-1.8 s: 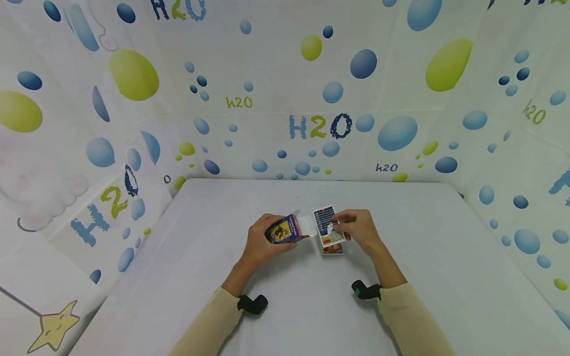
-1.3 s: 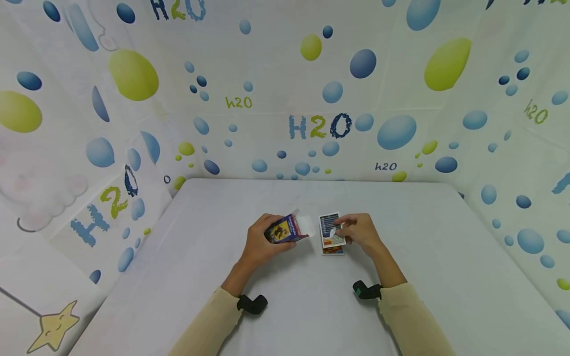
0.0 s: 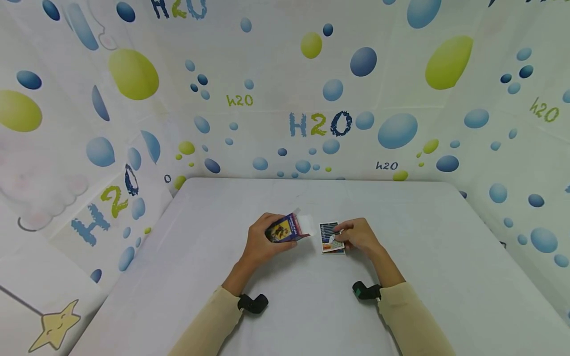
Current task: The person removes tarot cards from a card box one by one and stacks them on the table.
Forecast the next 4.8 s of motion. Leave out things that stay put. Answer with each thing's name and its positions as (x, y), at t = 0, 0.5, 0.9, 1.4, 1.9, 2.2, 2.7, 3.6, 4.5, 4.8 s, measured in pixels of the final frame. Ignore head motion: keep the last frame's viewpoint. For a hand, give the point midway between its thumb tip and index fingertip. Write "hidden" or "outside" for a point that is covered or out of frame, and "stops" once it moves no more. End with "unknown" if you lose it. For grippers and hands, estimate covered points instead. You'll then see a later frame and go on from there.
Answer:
left hand: (285, 230) (285, 230) (285, 230) (285, 230) (285, 231) (285, 231) (286, 231) (287, 233) (293, 239) (295, 238)
right hand: (328, 234) (326, 236) (326, 237) (327, 237) (327, 237) (327, 237) (327, 238) (321, 217) (302, 235) (303, 235)

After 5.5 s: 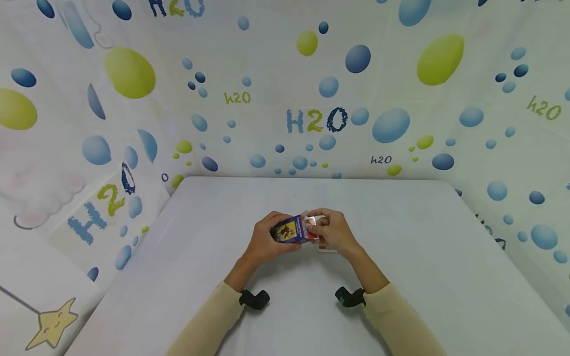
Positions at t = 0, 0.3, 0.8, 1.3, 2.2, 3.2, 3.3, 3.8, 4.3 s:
tarot card with black sky and red cloak: (309, 225) (307, 228) (306, 229) (307, 227) (312, 229) (312, 228) (312, 227) (315, 232) (315, 237)
right hand: (300, 221) (300, 222) (301, 222) (305, 220) (312, 221) (318, 221) (317, 222) (312, 226) (307, 229)

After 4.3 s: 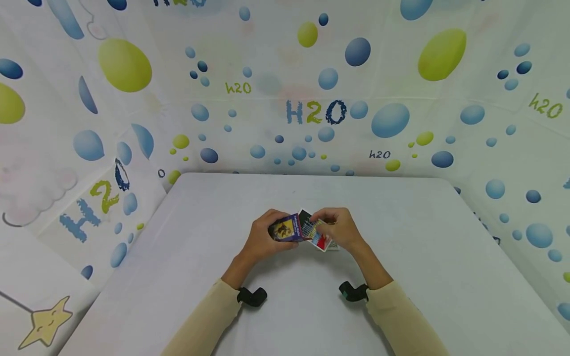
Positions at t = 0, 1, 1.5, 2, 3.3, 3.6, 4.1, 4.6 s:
tarot card with black sky and red cloak: (314, 230) (319, 224) (327, 223) (327, 227) (327, 232) stops
right hand: (307, 223) (313, 219) (320, 217) (321, 221) (319, 227) stops

